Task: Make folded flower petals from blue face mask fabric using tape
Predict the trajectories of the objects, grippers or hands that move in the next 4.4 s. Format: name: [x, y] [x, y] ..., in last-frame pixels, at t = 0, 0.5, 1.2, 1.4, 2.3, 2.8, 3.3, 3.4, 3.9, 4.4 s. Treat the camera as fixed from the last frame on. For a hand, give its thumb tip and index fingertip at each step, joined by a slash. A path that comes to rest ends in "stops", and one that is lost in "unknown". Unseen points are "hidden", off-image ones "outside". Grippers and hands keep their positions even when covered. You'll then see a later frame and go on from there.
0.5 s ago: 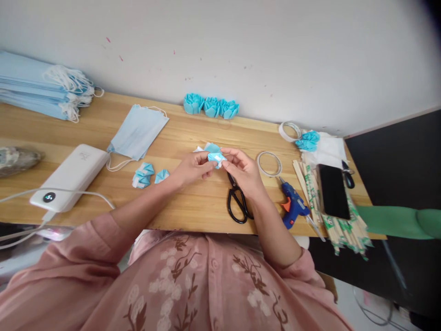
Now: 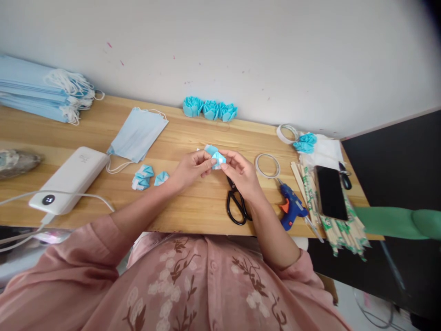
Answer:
folded blue fabric petal: [218, 160] [218, 160] [222, 165] [223, 172] [218, 164] [219, 162] [223, 172] [222, 169] [217, 161] [213, 158]
left hand: [219, 160]/[210, 167] [221, 168]/[211, 171] [220, 173]/[208, 175] [222, 176]/[209, 178] [215, 162]/[209, 168] [218, 166]/[210, 170] [220, 173]/[210, 176] [218, 171]/[211, 174] [219, 168]/[212, 170] [215, 164]/[207, 168]
right hand: [220, 166]/[218, 154] [225, 161]/[220, 154] [220, 165]/[219, 153] [224, 160]/[221, 153] [225, 160]/[222, 150] [223, 161]/[225, 147] [224, 161]/[223, 150] [230, 157]/[225, 149] [222, 162]/[222, 148] [220, 164]/[216, 164]

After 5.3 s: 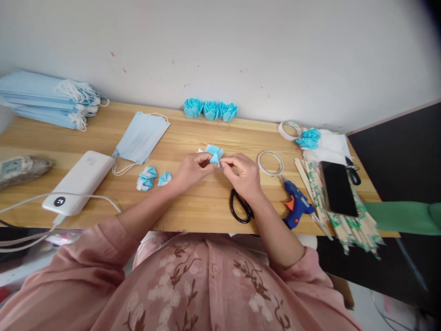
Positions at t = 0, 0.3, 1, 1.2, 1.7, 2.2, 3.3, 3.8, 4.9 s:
right hand: [224, 163]/[219, 166] [227, 160]/[225, 152] [222, 163]/[221, 148] [221, 163]/[220, 148] [221, 164]/[220, 146] [223, 163]/[225, 142] [221, 162]/[218, 164] [227, 159]/[223, 161] [226, 166]/[224, 159]

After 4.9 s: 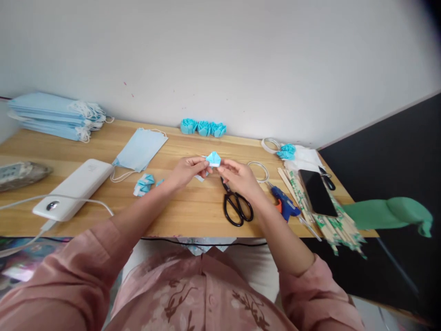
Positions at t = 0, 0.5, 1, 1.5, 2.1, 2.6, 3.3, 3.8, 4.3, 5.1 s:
folded blue fabric petal: [214, 159] [212, 159] [210, 162] [211, 162] [208, 157] [216, 162] [219, 167] [215, 166] [215, 169] [212, 171]
small white tape backing strip: hidden hidden [211, 165] [213, 165] [233, 156] hidden hidden hidden hidden hidden
right hand: [219, 170]/[216, 165] [221, 164]/[219, 165] [216, 169]/[212, 169] [218, 168]/[214, 170] [240, 159]/[236, 161] [226, 246]/[224, 233] [226, 170]/[225, 171] [224, 168]/[220, 168] [216, 162]/[216, 168] [215, 168]/[214, 171]

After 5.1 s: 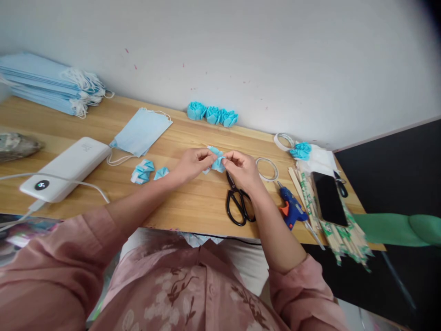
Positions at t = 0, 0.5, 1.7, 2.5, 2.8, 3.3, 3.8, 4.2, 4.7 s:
folded blue fabric petal: [218, 164] [219, 165] [219, 154] [218, 153] [220, 155] [222, 153] [184, 151] [178, 147] [169, 146]
left hand: [217, 158]/[212, 166] [216, 161]/[211, 167] [214, 152]/[209, 158] [210, 149]/[210, 155] [240, 206]/[234, 205] [242, 221]/[230, 216] [234, 262]/[221, 245] [233, 264]/[221, 249] [237, 260]/[226, 246]
right hand: [221, 161]/[220, 164] [221, 158]/[221, 162] [225, 156]/[227, 142] [227, 156]/[227, 143] [226, 157]/[227, 144] [228, 155]/[229, 143] [192, 151]/[188, 139] [185, 143]/[177, 136] [177, 140]/[173, 129]

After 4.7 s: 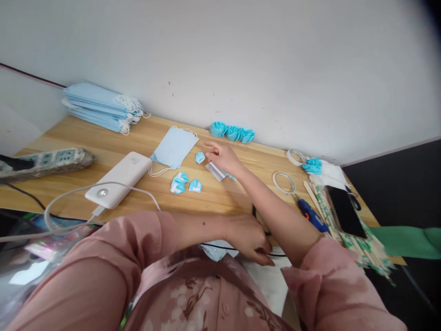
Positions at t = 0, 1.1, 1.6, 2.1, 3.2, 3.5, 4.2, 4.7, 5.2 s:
white-backed rectangle of mask fabric: [216, 171] [216, 171] [216, 171] [228, 159] [241, 186] [245, 178] [238, 173] [239, 169] [239, 167]
right hand: [207, 155]/[202, 145] [207, 157]/[204, 161] [228, 160]/[226, 162] [240, 161]/[242, 162] [268, 193]/[263, 190] [272, 189]/[267, 188] [258, 179]/[257, 181] [259, 177]/[259, 176] [260, 177]/[263, 165]

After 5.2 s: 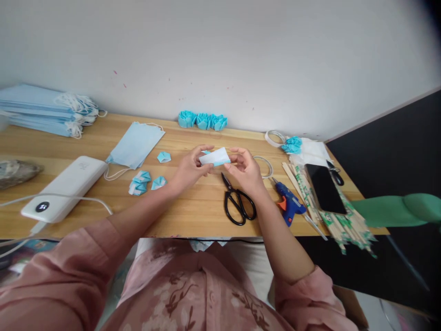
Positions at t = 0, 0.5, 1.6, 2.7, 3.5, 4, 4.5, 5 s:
white-backed rectangle of mask fabric: [215, 157] [215, 160] [216, 160] [215, 159] [217, 160] [217, 160] [220, 165] [220, 163]
right hand: [223, 165]/[229, 151] [223, 168]/[224, 160] [226, 164]/[227, 166] [226, 164]/[228, 159] [227, 163]/[231, 166] [227, 162]/[232, 166] [221, 167]/[224, 149] [222, 165]/[223, 152]

